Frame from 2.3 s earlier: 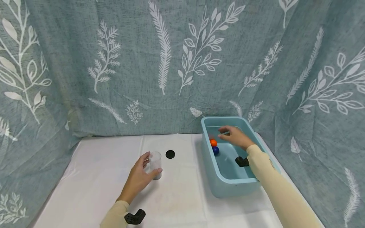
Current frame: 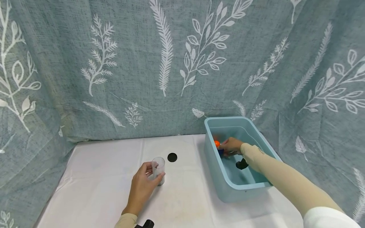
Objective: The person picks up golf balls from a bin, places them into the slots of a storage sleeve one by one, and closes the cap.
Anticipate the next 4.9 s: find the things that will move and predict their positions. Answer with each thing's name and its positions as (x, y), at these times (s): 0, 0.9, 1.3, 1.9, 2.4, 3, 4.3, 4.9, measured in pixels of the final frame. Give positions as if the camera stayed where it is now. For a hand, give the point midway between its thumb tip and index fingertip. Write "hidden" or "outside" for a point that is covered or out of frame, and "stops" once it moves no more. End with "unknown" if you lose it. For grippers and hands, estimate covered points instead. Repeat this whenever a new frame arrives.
clear plastic tube sleeve: (159, 170) (161, 172) (164, 172) (166, 173) (166, 174) (165, 178) (169, 180) (168, 180)
blue golf ball: (221, 153) (225, 142) (228, 139) (211, 136) (184, 147) (173, 159) (169, 191) (167, 191)
left hand: (154, 167) (156, 167) (159, 169) (160, 168) (160, 168) (161, 166) (162, 171) (162, 172)
right hand: (211, 148) (216, 137) (217, 133) (198, 129) (174, 140) (163, 152) (182, 142) (202, 127)

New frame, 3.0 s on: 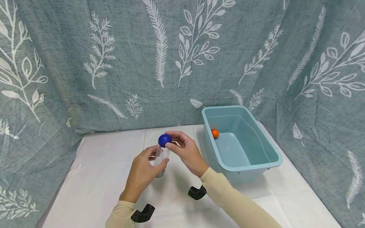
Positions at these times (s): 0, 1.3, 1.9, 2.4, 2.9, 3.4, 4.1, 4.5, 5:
clear plastic tube sleeve: (161, 161) (164, 163) (163, 163) (162, 162) (160, 162) (157, 163) (155, 166) stops
blue golf ball: (165, 141) (161, 170) (161, 169) (159, 168) (156, 168) (154, 170) (151, 172) stops
left hand: (158, 152) (160, 157) (160, 158) (159, 157) (156, 157) (153, 158) (150, 161) stops
right hand: (160, 138) (177, 129) (196, 115) (209, 110) (209, 121) (210, 131) stops

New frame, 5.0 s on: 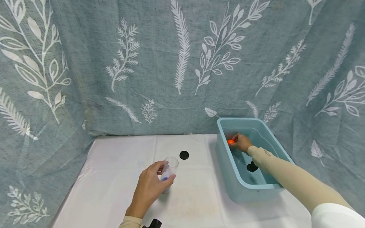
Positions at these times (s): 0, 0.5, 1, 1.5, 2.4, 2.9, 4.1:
clear plastic tube sleeve: (169, 173) (173, 170) (176, 170) (178, 169) (177, 173) (177, 174) (181, 172)
blue golf ball: (165, 179) (169, 177) (172, 176) (174, 176) (174, 178) (174, 178) hidden
orange golf ball: (231, 143) (234, 140) (238, 134) (233, 124) (190, 154) (181, 168) (184, 174)
left hand: (164, 168) (168, 165) (172, 165) (173, 164) (174, 166) stops
right hand: (222, 142) (225, 138) (227, 132) (221, 122) (179, 150) (176, 156) (224, 117)

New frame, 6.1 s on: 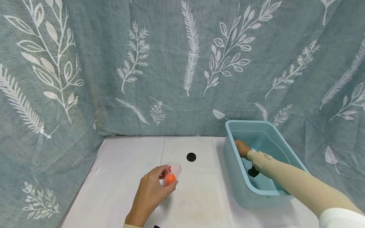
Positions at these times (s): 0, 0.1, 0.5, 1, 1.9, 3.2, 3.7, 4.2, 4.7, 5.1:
clear plastic tube sleeve: (172, 177) (172, 177) (178, 178) (185, 178) (187, 174) (191, 179) (188, 178) (188, 179) (189, 183) (188, 186)
orange golf ball: (170, 179) (171, 179) (176, 179) (183, 179) (185, 174) (192, 176) (189, 176) (188, 177) hidden hidden
orange golf ball: hidden hidden (238, 142) (242, 136) (236, 124) (195, 158) (191, 167) (188, 170) (189, 175) (188, 177)
left hand: (167, 174) (167, 173) (173, 173) (179, 173) (182, 168) (187, 170) (184, 168) (184, 170) (184, 175) (183, 177)
right hand: (220, 145) (220, 144) (225, 141) (231, 134) (226, 122) (188, 154) (184, 158) (183, 155) (185, 152) (185, 152)

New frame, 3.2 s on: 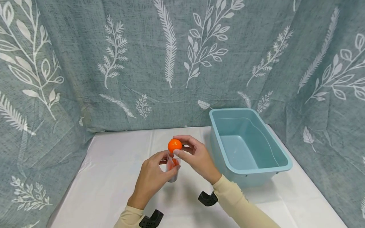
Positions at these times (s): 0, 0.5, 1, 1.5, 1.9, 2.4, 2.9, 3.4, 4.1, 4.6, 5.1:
clear plastic tube sleeve: (173, 167) (171, 167) (172, 167) (173, 171) (173, 175) stops
orange golf ball: (175, 146) (171, 155) (172, 159) (173, 164) (172, 166) (172, 168) (172, 168) (172, 168) (172, 169) (171, 169) (171, 172)
round black cap: (178, 147) (178, 147) (178, 147) (178, 147) (178, 147) (179, 146) (177, 148) (177, 147) (172, 142) (172, 151) (169, 162)
left hand: (169, 159) (167, 157) (168, 160) (168, 164) (168, 166) stops
right hand: (168, 144) (164, 148) (165, 145) (169, 143) (171, 143) (170, 145) (169, 147) (166, 147) (162, 142) (164, 150) (163, 162)

